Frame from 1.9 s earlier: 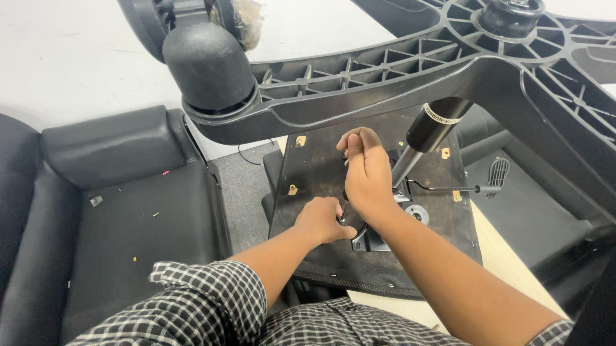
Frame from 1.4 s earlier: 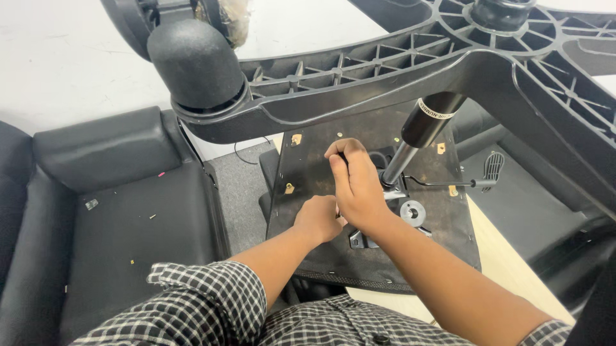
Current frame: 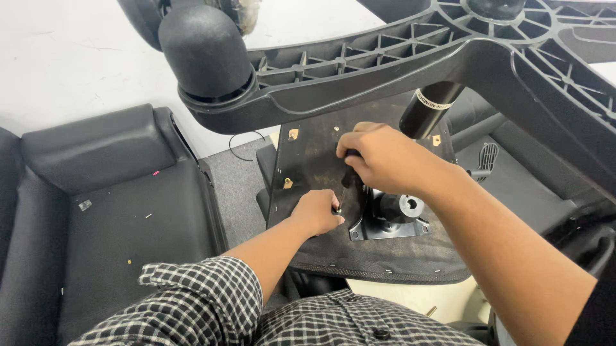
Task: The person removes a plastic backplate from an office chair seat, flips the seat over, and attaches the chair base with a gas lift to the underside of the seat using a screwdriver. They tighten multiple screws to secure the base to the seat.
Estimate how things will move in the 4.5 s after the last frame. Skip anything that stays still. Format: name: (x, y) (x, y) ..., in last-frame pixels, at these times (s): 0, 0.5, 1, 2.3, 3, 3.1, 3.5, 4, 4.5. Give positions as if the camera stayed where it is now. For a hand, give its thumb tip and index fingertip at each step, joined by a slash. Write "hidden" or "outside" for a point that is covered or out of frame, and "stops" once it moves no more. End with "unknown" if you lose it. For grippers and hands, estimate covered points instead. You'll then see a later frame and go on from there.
black-handled screwdriver: (350, 174) (353, 177) (350, 173) (352, 180) (351, 179) (354, 179) (373, 170) (356, 177) (356, 175)
left hand: (341, 220)/(333, 207) (342, 219)/(334, 207) (341, 220)/(333, 206) (340, 215)/(334, 203) (342, 212)/(335, 204) (337, 216)/(331, 209) (342, 210)/(335, 205) (339, 215)/(337, 204) (348, 204)/(339, 207)
right hand: (349, 163)/(343, 154) (352, 171)/(353, 158) (358, 173)/(344, 161) (339, 156)/(360, 161) (344, 156)/(354, 149) (347, 162)/(357, 151) (375, 153)/(384, 151) (365, 190)/(369, 171) (368, 187)/(370, 172)

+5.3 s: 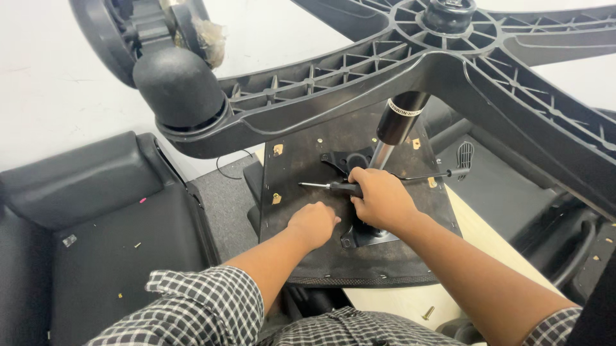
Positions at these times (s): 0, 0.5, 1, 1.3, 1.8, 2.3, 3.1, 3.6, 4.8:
left hand: (337, 220)/(326, 224) (325, 224)/(326, 220) (341, 229)/(328, 213) (326, 227)/(335, 216) (341, 217)/(328, 222) (340, 220)/(328, 224) (338, 221)/(325, 216) (339, 217)/(326, 223) (326, 223)/(330, 216)

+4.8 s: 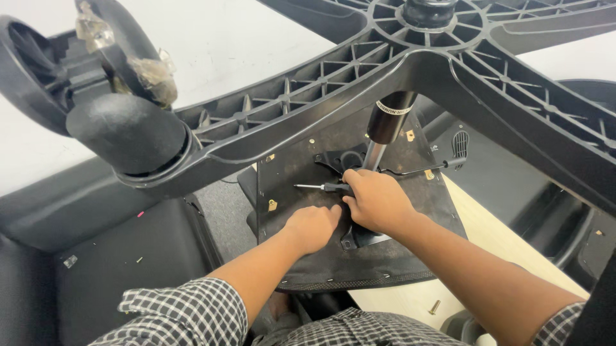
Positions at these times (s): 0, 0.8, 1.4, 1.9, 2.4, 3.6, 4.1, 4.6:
black-handled screwdriver: (334, 187) (334, 190) (335, 190) (335, 189) (334, 190) (337, 189) (351, 189) (357, 178)
left hand: (325, 226)/(328, 218) (331, 229)/(327, 226) (323, 227)/(324, 223) (333, 230)/(324, 220) (331, 225)/(321, 228) (306, 201)/(307, 210) (281, 213)/(256, 230) (282, 220)/(273, 241)
right hand: (346, 200)/(348, 184) (347, 202)/(350, 187) (347, 201)/(350, 186) (347, 202)/(348, 186) (346, 201)/(349, 187) (346, 200)/(348, 183) (352, 201)/(357, 186) (362, 191)/(367, 176)

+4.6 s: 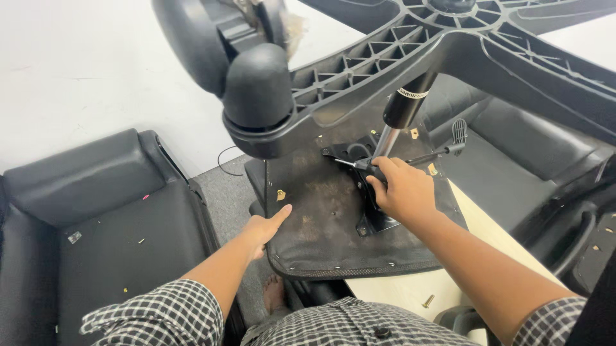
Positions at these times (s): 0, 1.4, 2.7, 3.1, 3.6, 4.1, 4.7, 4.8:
black-handled screwdriver: (366, 166) (334, 219) (335, 226) (333, 231) (322, 240) (305, 270) (353, 268) (358, 268)
office chair seat with wheeled base: (374, 173) (371, 188) (367, 173) (366, 172) (363, 173) (370, 184) (370, 164) (372, 164)
left hand: (289, 206)/(278, 228) (290, 223)/(286, 247) (281, 197)/(279, 216) (282, 200)/(282, 216) (282, 197)/(276, 216) (278, 200)/(271, 211) (299, 216)/(289, 233) (302, 216)/(291, 235)
right hand: (370, 179)/(376, 165) (353, 244)/(348, 215) (343, 254)/(347, 216) (334, 253)/(351, 232) (317, 292)/(345, 249) (327, 306)/(336, 274) (375, 286)/(373, 263) (382, 284)/(379, 263)

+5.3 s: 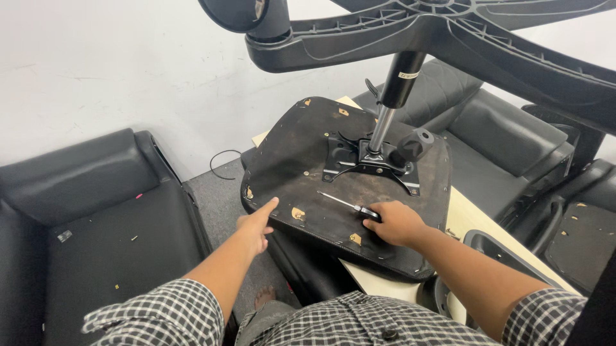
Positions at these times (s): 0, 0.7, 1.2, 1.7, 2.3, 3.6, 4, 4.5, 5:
black-handled screwdriver: (362, 210) (346, 178) (345, 174) (330, 157) (327, 152) (322, 156) (322, 155) (317, 162) (319, 155)
left hand: (275, 199)/(266, 219) (274, 204)/(262, 215) (266, 202)/(256, 214) (270, 213)/(247, 229) (304, 208)/(289, 179) (316, 207)/(308, 182) stops
right hand: (366, 224)/(369, 214) (352, 187)/(356, 178) (352, 181)/(357, 173) (330, 155)/(336, 137) (325, 154)/(331, 133) (312, 136)/(331, 140) (326, 138)/(322, 138) (318, 147)/(322, 152) (321, 121)/(318, 140)

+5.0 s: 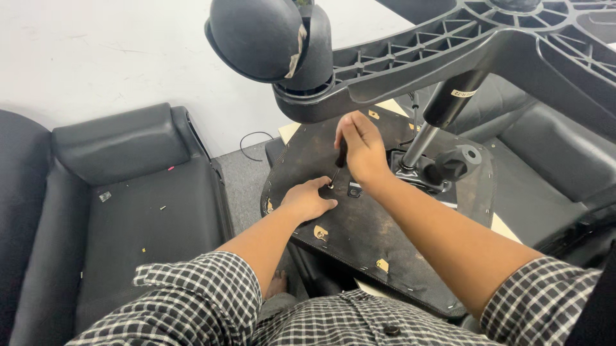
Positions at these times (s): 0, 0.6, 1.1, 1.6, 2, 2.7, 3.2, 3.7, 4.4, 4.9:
black-handled screwdriver: (342, 156) (337, 143) (346, 144) (345, 157) (346, 163) (341, 161) (341, 161) (339, 162) (348, 157) (341, 155)
left hand: (334, 204)/(326, 180) (330, 160)/(334, 140) (350, 159)/(353, 152) (349, 194)/(333, 170) (328, 203)/(326, 186) (342, 209)/(327, 184) (330, 201)/(327, 185) (329, 192)/(326, 188) (330, 192)/(327, 186) (330, 198)/(327, 184)
right hand: (347, 120)/(342, 140) (339, 150)/(341, 153) (347, 153)/(355, 153) (351, 146)/(347, 136) (341, 146)/(363, 152) (345, 145)/(347, 143) (339, 143)/(354, 150) (334, 142)/(356, 152) (355, 155)/(345, 150) (340, 141)/(339, 138)

